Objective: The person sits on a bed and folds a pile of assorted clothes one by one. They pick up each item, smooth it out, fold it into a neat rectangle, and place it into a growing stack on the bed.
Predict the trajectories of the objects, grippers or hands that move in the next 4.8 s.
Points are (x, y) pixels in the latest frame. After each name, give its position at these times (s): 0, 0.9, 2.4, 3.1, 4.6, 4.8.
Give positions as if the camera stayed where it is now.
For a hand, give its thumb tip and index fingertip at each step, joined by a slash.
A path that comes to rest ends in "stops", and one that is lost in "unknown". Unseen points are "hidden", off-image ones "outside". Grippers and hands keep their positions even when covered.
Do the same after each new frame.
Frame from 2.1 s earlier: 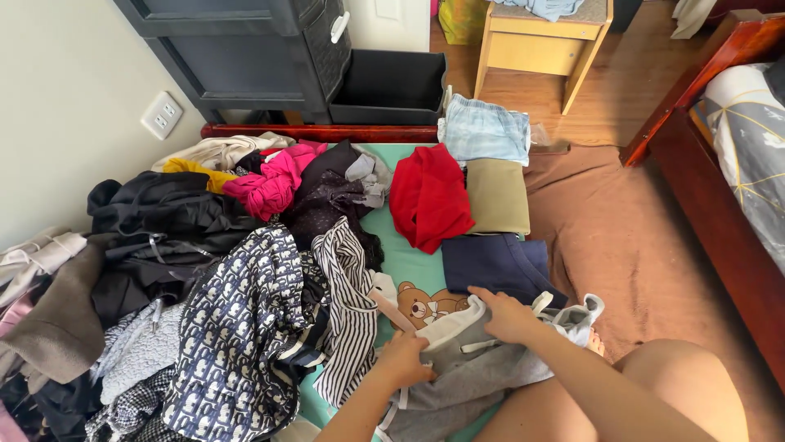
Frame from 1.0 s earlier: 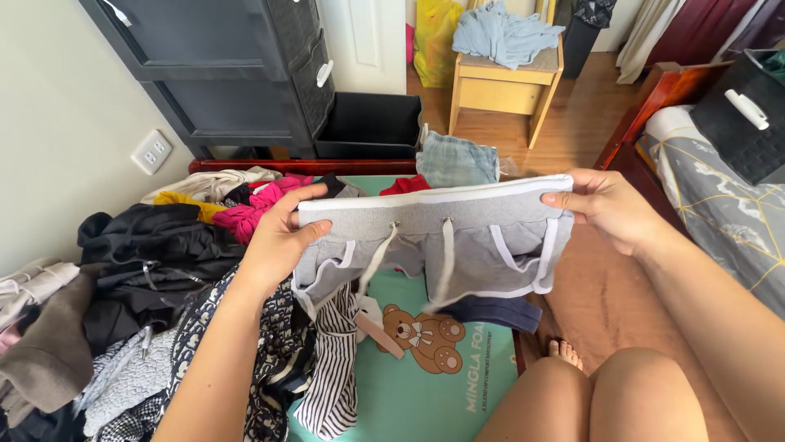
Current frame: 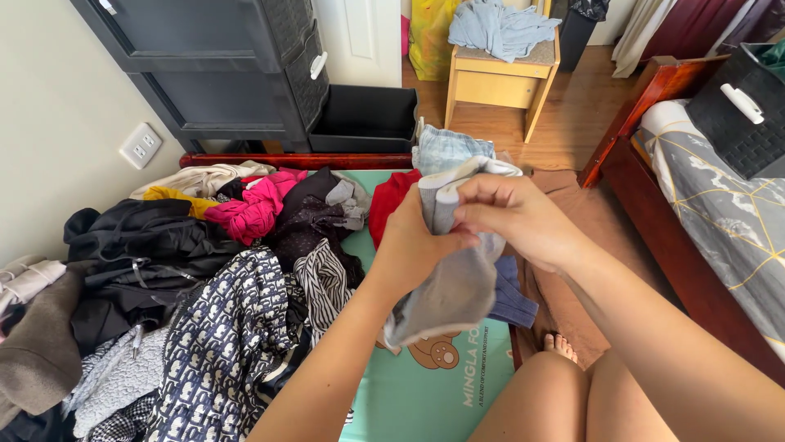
gray shorts with white trim: (451, 264) (430, 231) (433, 331) (426, 327) (419, 295) (414, 274)
left hand: (473, 234)/(449, 192) (392, 228)/(401, 197) (400, 323)/(390, 312) (419, 345)/(410, 315) (395, 280)/(411, 294) (399, 261)/(401, 269)
right hand: (459, 216)/(450, 214) (467, 237)/(465, 200) (468, 318)/(466, 319) (424, 348)/(419, 315) (437, 274)/(420, 281) (433, 253)/(421, 263)

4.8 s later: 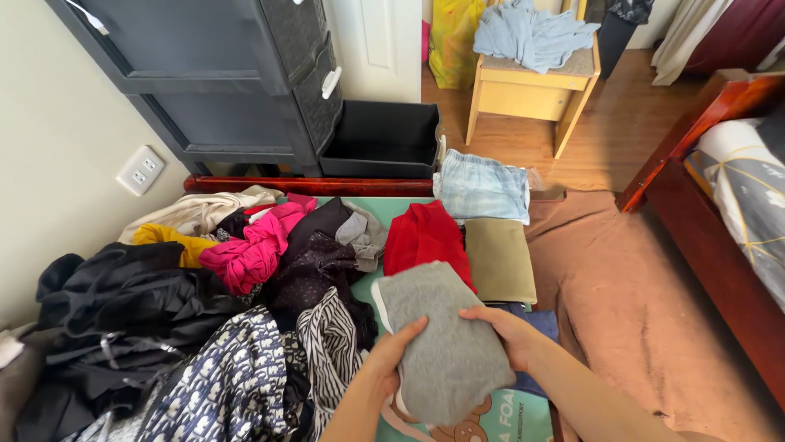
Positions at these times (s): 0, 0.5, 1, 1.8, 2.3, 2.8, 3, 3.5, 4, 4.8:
gray shorts with white trim: (442, 341) (425, 239) (422, 248) (424, 258) stops
navy and cream patterned shorts: (227, 381) (227, 381) (227, 381) (227, 381) (227, 381) (357, 368) (396, 377) (496, 393) (444, 417) (386, 417)
left hand: (422, 320)/(423, 322) (412, 233)/(410, 241) (397, 235)/(392, 239) (432, 264)/(421, 241) outside outside outside outside outside outside
right hand: (465, 314)/(448, 319) (444, 244)/(443, 235) (440, 260)/(450, 244) (446, 285)/(445, 254) (437, 359)/(435, 334) outside/(411, 396) (476, 400)/(474, 362) (605, 409)/(603, 371) outside outside

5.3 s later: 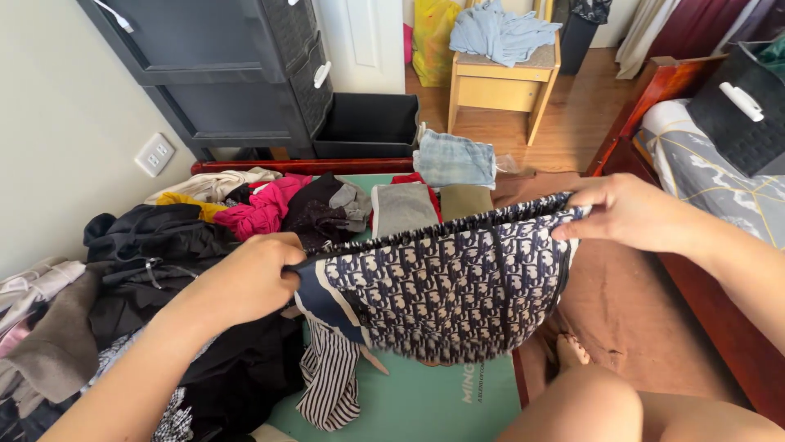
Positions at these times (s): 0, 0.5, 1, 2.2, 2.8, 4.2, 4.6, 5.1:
navy and cream patterned shorts: (442, 289) (440, 280) (428, 294) (465, 288) (450, 288) (446, 256) (437, 289) (420, 294)
left hand: (297, 276)/(306, 265) (307, 274)/(305, 263) (416, 244)/(402, 239) (400, 250)/(389, 221) (454, 259)/(437, 227) (423, 204)/(418, 195) (401, 201)/(402, 176) (394, 359)/(397, 337)
right hand: (557, 236)/(565, 230) (570, 238)/(565, 234) (473, 223)/(465, 227) (470, 237)/(459, 227) (489, 251)/(481, 238) (522, 201)/(473, 176) (457, 225)/(446, 203) (453, 347)/(439, 310)

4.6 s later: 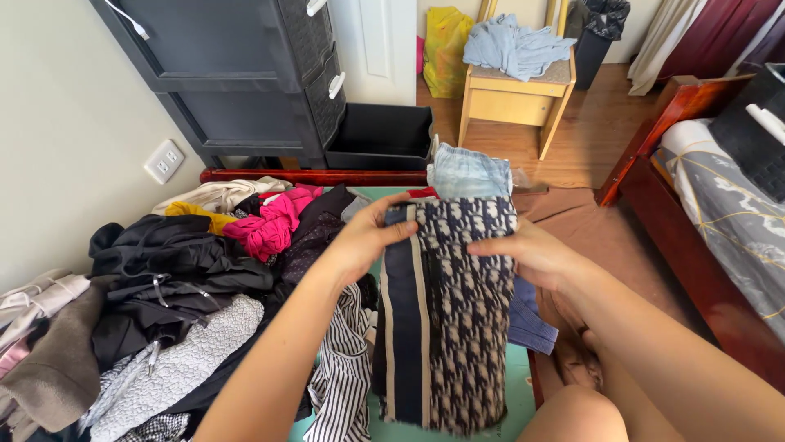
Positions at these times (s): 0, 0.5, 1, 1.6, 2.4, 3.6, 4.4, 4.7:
navy and cream patterned shorts: (448, 313) (426, 311) (437, 348) (432, 326) (438, 339) (437, 342) (421, 221) (418, 232)
left hand: (416, 224)/(417, 198) (403, 386)/(406, 363) (411, 422)/(417, 399) (403, 316)/(395, 317) (412, 316)/(393, 326) (441, 323)/(418, 307) (402, 202)/(400, 213) (397, 218)/(391, 223)
right hand: (473, 250)/(461, 226) (463, 374)/(449, 335) (477, 422)/(467, 406) (458, 294)/(464, 301) (459, 305)/(480, 315) (470, 378)/(472, 386) (436, 197)/(451, 187) (429, 220)/(445, 201)

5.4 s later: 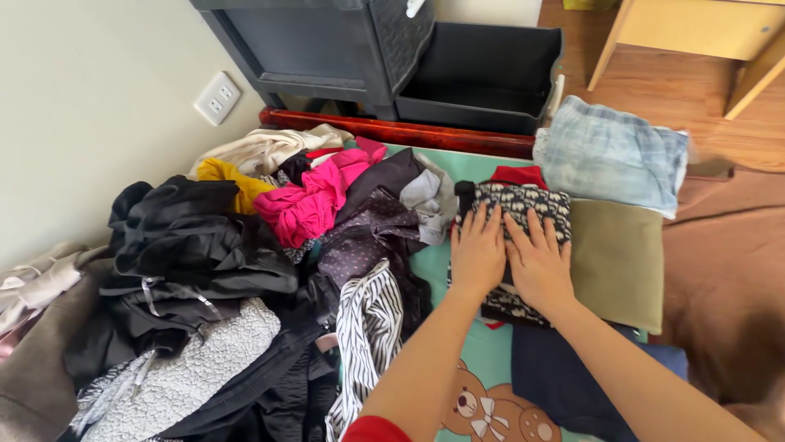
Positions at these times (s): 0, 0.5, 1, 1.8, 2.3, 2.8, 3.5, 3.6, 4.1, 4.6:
black and white striped garment: (365, 338) (365, 338) (362, 377) outside outside (227, 204) (293, 280) stops
black shorts: (264, 381) (264, 381) (264, 381) (264, 381) (264, 381) (284, 375) outside outside (510, 432) (557, 437)
left hand: (503, 229)/(496, 202) (495, 247)/(487, 220) (397, 390)/(348, 341) outside outside/(354, 439) (320, 439)/(297, 398) outside outside (332, 412)/(384, 404) outside/(364, 404)
right hand: (508, 245)/(509, 215) (505, 254)/(507, 225) (620, 386)/(611, 355) outside outside/(557, 427) (235, 260)/(236, 180) outside outside outside outside

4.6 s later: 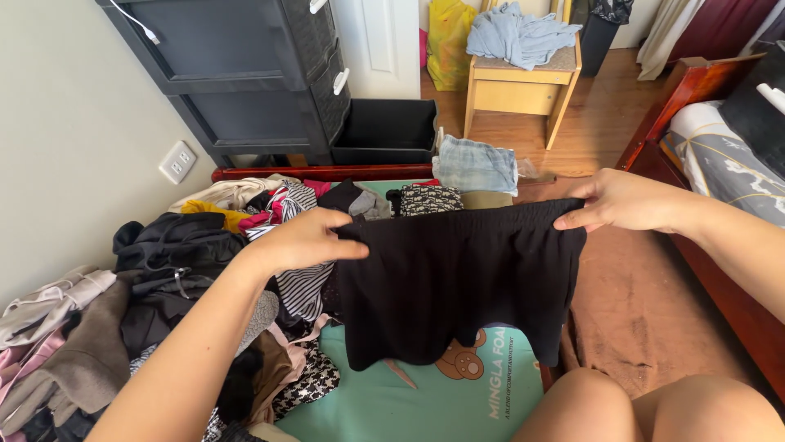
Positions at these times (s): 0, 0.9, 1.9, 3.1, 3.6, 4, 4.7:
black shorts: (460, 282) (451, 273) (454, 311) (447, 336) (457, 327) (445, 277) (428, 208)
left hand: (362, 255)/(357, 250) (450, 244)/(452, 191) (415, 377)/(426, 318) (407, 346)/(385, 336) (396, 305)/(396, 308) (422, 266)/(430, 274) (415, 204)/(408, 204)
right hand: (556, 226)/(568, 225) (499, 258)/(470, 162) (503, 367)/(493, 335) (442, 360)/(446, 313) (439, 343)/(457, 337) (479, 246)/(449, 258) (456, 217)/(454, 213)

